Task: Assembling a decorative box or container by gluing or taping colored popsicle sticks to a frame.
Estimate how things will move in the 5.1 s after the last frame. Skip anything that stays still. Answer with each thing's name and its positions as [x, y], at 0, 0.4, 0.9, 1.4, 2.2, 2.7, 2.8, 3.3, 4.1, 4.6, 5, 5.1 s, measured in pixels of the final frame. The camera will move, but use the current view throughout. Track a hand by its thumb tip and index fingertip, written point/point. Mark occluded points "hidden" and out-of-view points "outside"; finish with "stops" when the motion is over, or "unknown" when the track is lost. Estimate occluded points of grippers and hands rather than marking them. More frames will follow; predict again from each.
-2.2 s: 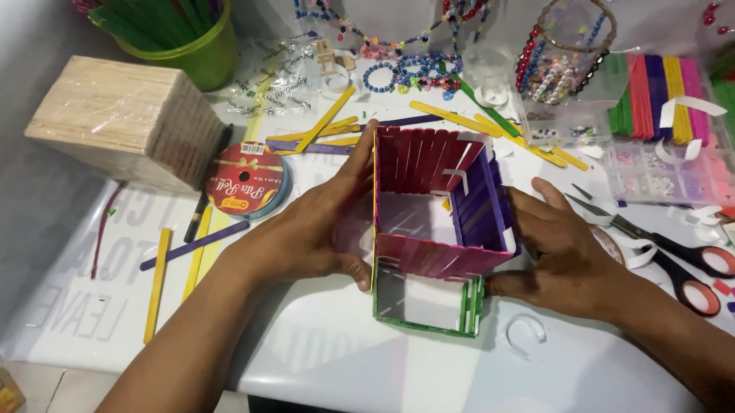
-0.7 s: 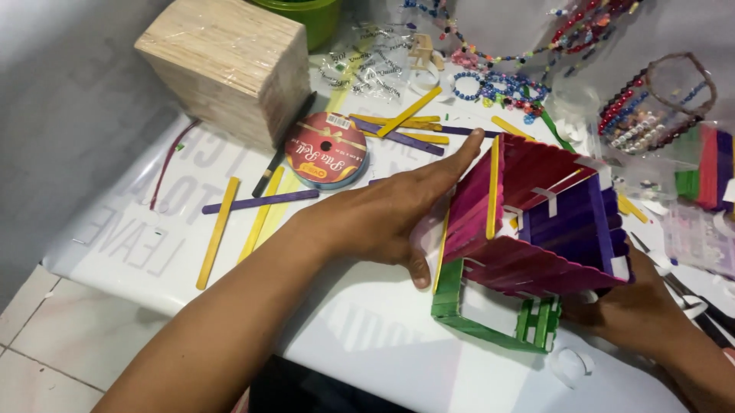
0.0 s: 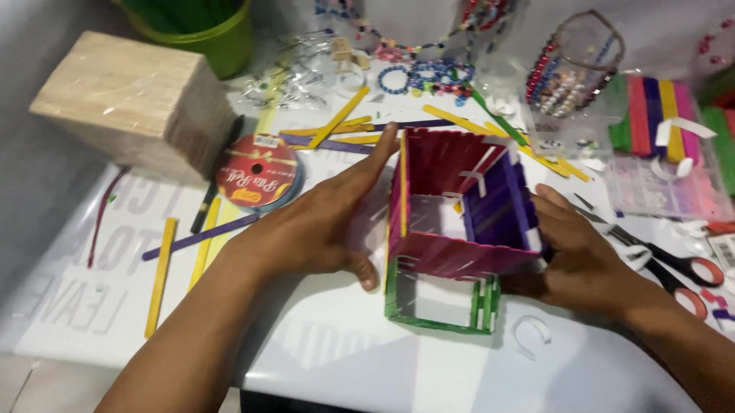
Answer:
colorful popsicle stick box: [459, 224] [451, 226] [462, 228] [462, 228] [462, 228] [462, 228] [462, 228] [474, 195] [453, 203] [444, 195] [461, 204] [452, 203]
left hand: [377, 293]/[390, 126] [382, 295]/[386, 122] [360, 210]/[354, 94] [342, 162]/[328, 154] [340, 161]/[328, 174] [371, 190]/[350, 160] [437, 230]/[398, 179] [578, 256]/[530, 271] [438, 190]/[426, 238] [433, 242]/[416, 254] [473, 266]/[439, 269] [457, 259]/[433, 261]
right hand: [489, 285]/[488, 242] [491, 285]/[491, 221] [598, 171]/[598, 146] [605, 161]/[606, 139] [629, 146]/[636, 130] [614, 154]/[617, 140] [612, 156]/[614, 142] [603, 169]/[603, 152] [618, 206]/[584, 216] [591, 246]/[569, 255] [585, 255]/[552, 246] [582, 263]/[530, 237]

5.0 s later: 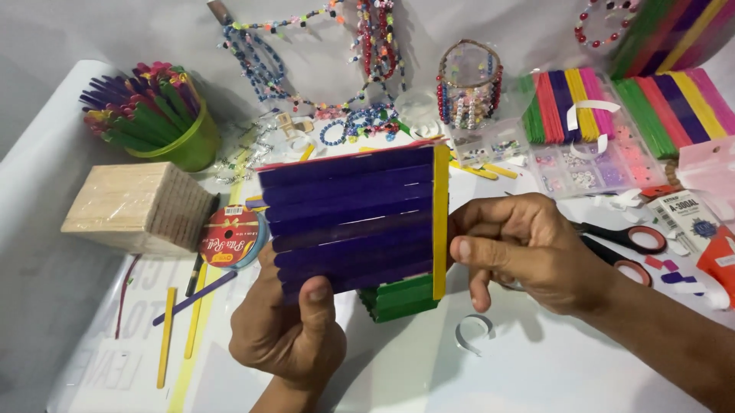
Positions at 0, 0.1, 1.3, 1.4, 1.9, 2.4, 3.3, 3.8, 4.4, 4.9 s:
colorful popsicle stick box: [356, 229] [351, 230] [360, 235] [367, 236] [382, 234] [382, 244] [379, 249] [390, 241] [400, 234] [405, 238]
left hand: [312, 280]/[315, 287] [304, 277]/[313, 282] [320, 306]/[309, 329] [340, 323]/[314, 347] [353, 316]/[335, 320] [347, 296]/[334, 294] [340, 298]/[324, 255] [332, 295]/[311, 266] [372, 305]/[347, 179] [375, 309]/[340, 189]
right hand: [455, 251]/[436, 248] [452, 258]/[419, 244] [442, 293]/[429, 274] [445, 295]/[439, 282] [458, 310]/[435, 275] [483, 211]/[459, 179] [437, 288]/[418, 242] [434, 313]/[428, 215] [442, 294]/[429, 175] [444, 297]/[420, 182]

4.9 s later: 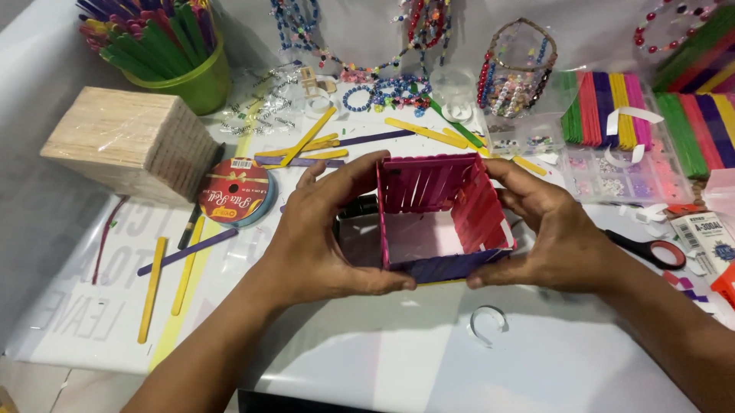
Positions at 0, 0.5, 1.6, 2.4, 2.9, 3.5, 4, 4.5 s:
colorful popsicle stick box: [436, 220] [436, 208] [432, 222] [444, 233] [435, 229] [426, 229] [416, 227] [416, 227]
left hand: [405, 290]/[385, 156] [427, 302]/[360, 156] [397, 283]/[383, 157] [380, 299]/[383, 165] [377, 300]/[380, 169] [381, 304]/[384, 163] [372, 293]/[381, 242] [369, 276]/[362, 153]
right hand: [473, 286]/[463, 163] [485, 256]/[469, 156] [484, 286]/[462, 164] [473, 303]/[474, 176] [472, 301]/[466, 171] [479, 314]/[458, 162] [478, 299]/[469, 257] [538, 235]/[464, 144]

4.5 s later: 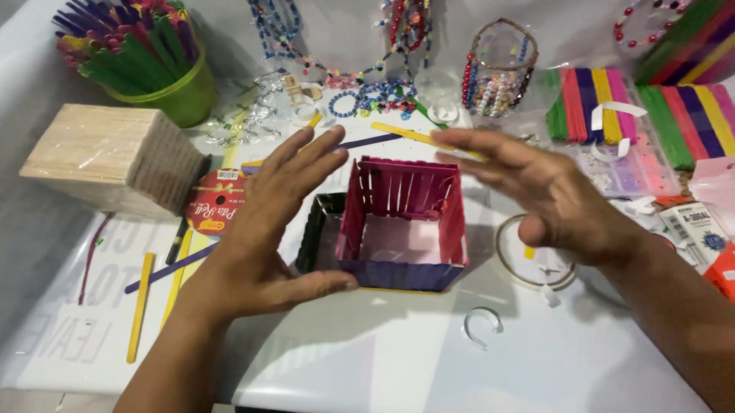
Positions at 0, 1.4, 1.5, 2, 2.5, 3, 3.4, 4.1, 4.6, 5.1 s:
colorful popsicle stick box: [394, 227] [365, 237] [369, 242] [357, 255] [350, 246] [359, 242] [356, 239] [330, 232] [333, 236] [327, 218]
left hand: [358, 283]/[344, 158] [309, 271]/[325, 285] [321, 311]/[335, 286] [350, 309]/[352, 292] [364, 290]/[353, 302] [373, 291]/[368, 296] [358, 316]/[251, 181] [266, 247]/[191, 147] [315, 289]/[229, 153] [293, 254]/[271, 133]
right hand: [525, 235]/[449, 145] [472, 233]/[474, 212] [466, 246]/[467, 201] [399, 275]/[402, 270] [378, 284]/[383, 284] [407, 271]/[404, 265] [445, 242]/[386, 144] [418, 215]/[376, 189] [402, 241]/[360, 183] [395, 214]/[371, 137]

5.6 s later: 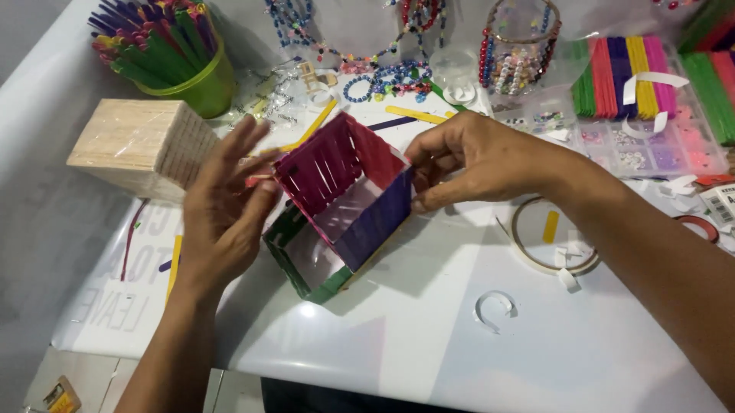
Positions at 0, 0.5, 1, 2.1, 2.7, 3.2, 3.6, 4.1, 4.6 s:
colorful popsicle stick box: [339, 204] [339, 194] [348, 189] [348, 189] [351, 183] [348, 181] [357, 181] [353, 179] [351, 176]
yellow popsicle stick: [418, 115] [418, 115] [418, 115] [469, 62] [364, 210] [358, 201] [364, 200] [361, 195] [364, 192]
left hand: [277, 188]/[253, 124] [324, 237]/[321, 225] [336, 239]/[320, 199] [283, 247]/[309, 167] [296, 254]/[327, 208] [309, 241]/[317, 216] [327, 246]/[317, 223] [326, 220]/[317, 220] [323, 212]/[327, 209]
right hand: [420, 211]/[399, 189] [404, 198]/[393, 195] [471, 107]/[471, 71] [507, 87]/[502, 83] [415, 200]/[421, 189] [410, 186]/[433, 183] [413, 173]/[439, 166] [408, 166]/[423, 164] [406, 173]/[401, 162]

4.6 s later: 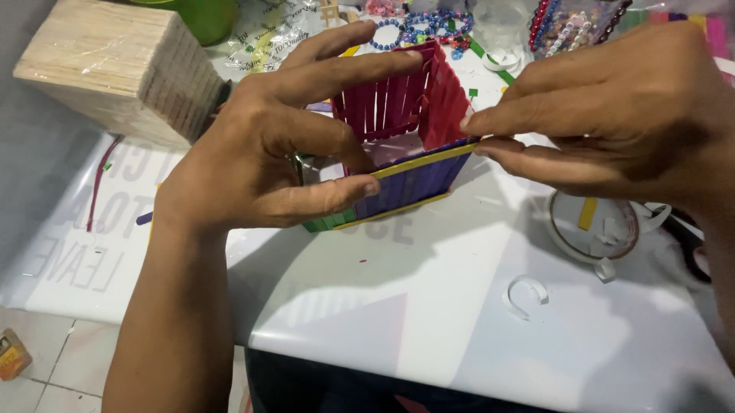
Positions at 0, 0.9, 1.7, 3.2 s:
colorful popsicle stick box: [400, 138] [403, 136] [401, 126] [421, 136]
yellow popsicle stick: [431, 158] [440, 153] [428, 158] [411, 190]
left hand: [376, 179]/[371, 175] [387, 175]/[375, 168] [421, 188]/[410, 137] [410, 193]/[407, 179]
right hand: [470, 141]/[467, 126] [467, 150]/[459, 127] [465, 154]/[455, 137] [478, 233]/[517, 234]

